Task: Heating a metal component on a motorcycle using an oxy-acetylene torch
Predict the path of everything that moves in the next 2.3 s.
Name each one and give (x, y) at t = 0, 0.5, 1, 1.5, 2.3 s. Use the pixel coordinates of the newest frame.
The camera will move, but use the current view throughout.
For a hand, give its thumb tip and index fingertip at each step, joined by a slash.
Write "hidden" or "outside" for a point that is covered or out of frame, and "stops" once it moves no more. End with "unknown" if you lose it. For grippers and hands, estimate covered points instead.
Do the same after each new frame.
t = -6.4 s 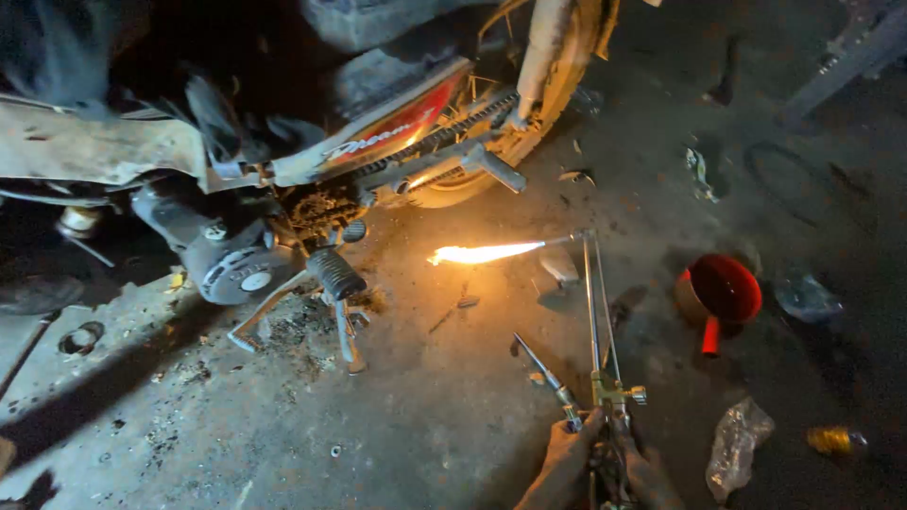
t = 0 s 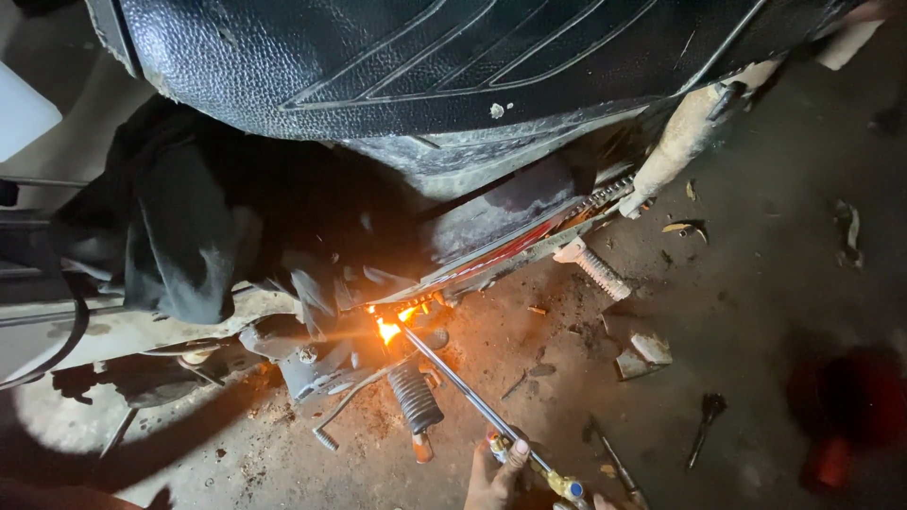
oxy-acetylene torch with brass valves: (522, 445) (520, 448) (524, 433) (547, 415) (536, 420)
left hand: (525, 438)/(512, 436) (524, 442)/(509, 434) (527, 430)/(522, 436) (522, 432)/(532, 428) (523, 430)/(526, 430)

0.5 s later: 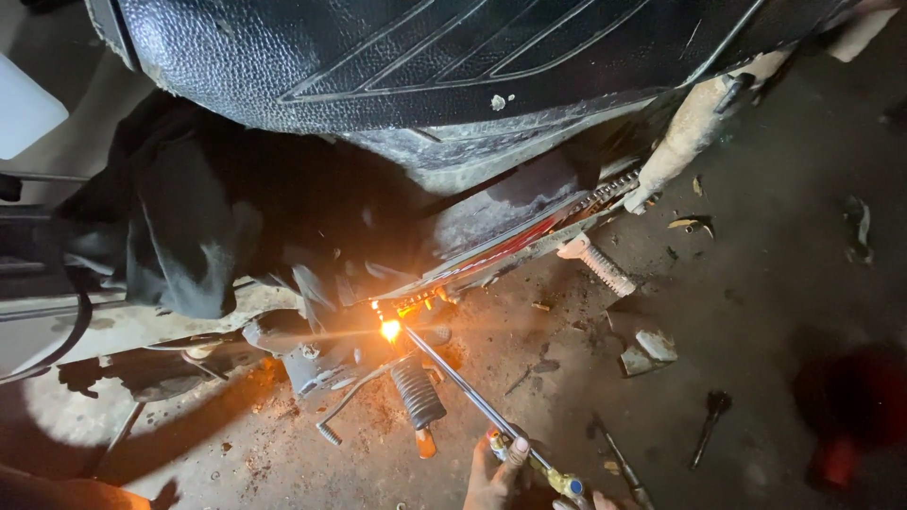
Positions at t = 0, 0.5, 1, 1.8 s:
oxy-acetylene torch with brass valves: (522, 443) (527, 429) (549, 411) (539, 416)
left hand: (526, 437)/(511, 429) (529, 426)/(524, 431) stops

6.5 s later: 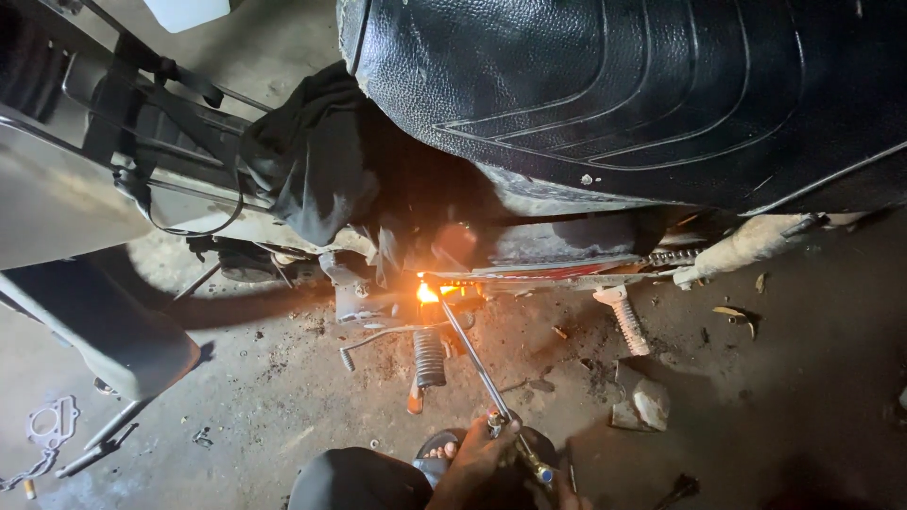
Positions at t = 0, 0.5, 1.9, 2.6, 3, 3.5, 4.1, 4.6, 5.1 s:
left hand: (518, 423)/(517, 432) (513, 423)/(515, 427) (508, 425)/(508, 411) (508, 426)/(512, 411) (510, 421)/(513, 413) (516, 417)/(513, 423) (516, 418)/(514, 425) stops
right hand: (531, 488)/(551, 466) (527, 490)/(534, 472) (525, 487)/(536, 469) (530, 489)/(536, 466) (532, 485)/(541, 465) (533, 484)/(552, 459) (559, 465)/(555, 476) (531, 484)/(543, 467) (528, 481)/(539, 474)

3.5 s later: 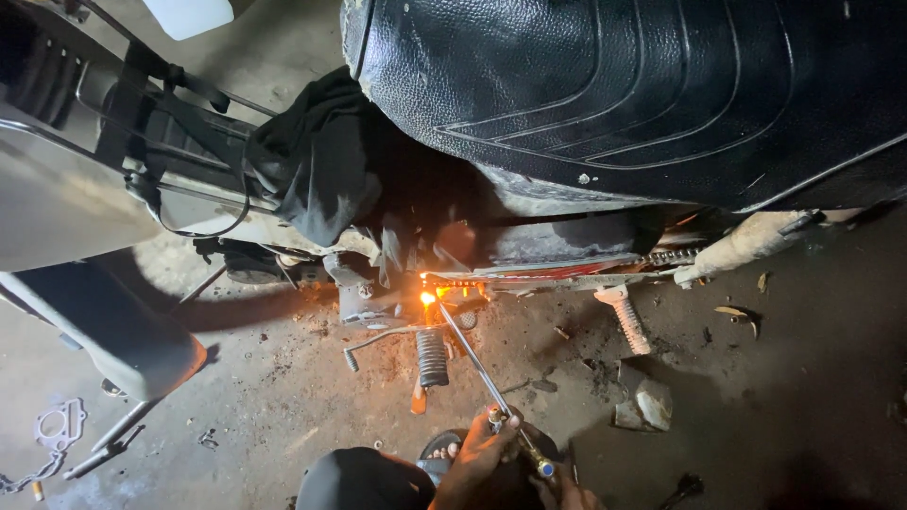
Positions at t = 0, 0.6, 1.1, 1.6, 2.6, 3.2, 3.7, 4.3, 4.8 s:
right hand: (536, 484)/(554, 460) (562, 465)/(557, 476) (534, 484)/(545, 467) (531, 481)/(541, 474) (530, 482)/(542, 468) (533, 485)/(542, 467) (532, 485)/(543, 466) (563, 456)/(544, 475) (535, 488)/(560, 452)

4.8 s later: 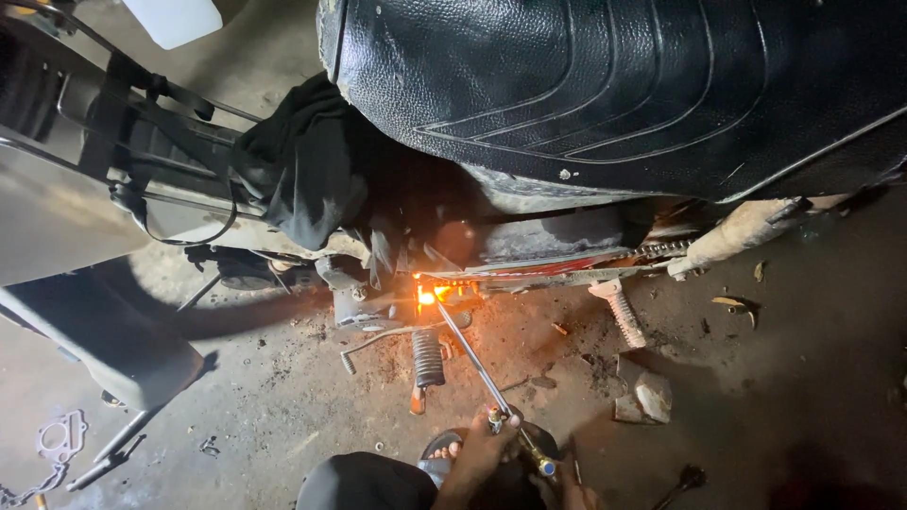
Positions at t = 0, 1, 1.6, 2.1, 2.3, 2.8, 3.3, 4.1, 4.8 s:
right hand: (535, 484)/(560, 447) (535, 487)/(542, 464) (531, 479)/(544, 466) (532, 482)/(544, 466) (531, 482)/(544, 462) (532, 483)/(544, 468) (536, 486)/(546, 465) (533, 487)/(544, 464) (536, 477)/(542, 473)

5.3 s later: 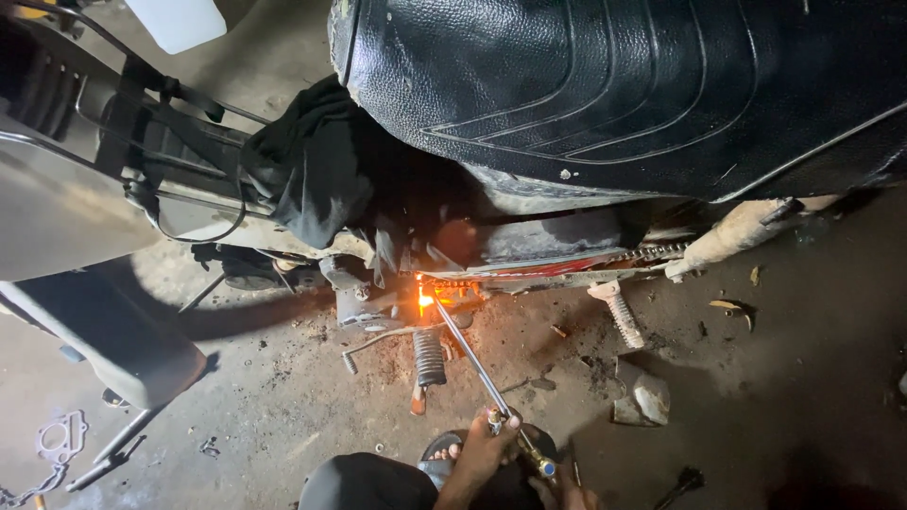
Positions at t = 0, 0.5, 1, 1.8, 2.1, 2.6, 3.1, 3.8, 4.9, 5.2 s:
right hand: (534, 485)/(560, 451) (536, 486)/(561, 443) (534, 482)/(558, 451) (535, 489)/(545, 470) (532, 485)/(546, 465) (535, 482)/(556, 453) (552, 466)/(544, 469) (535, 478)/(543, 470) (534, 482)/(551, 461) (537, 481)/(548, 460)

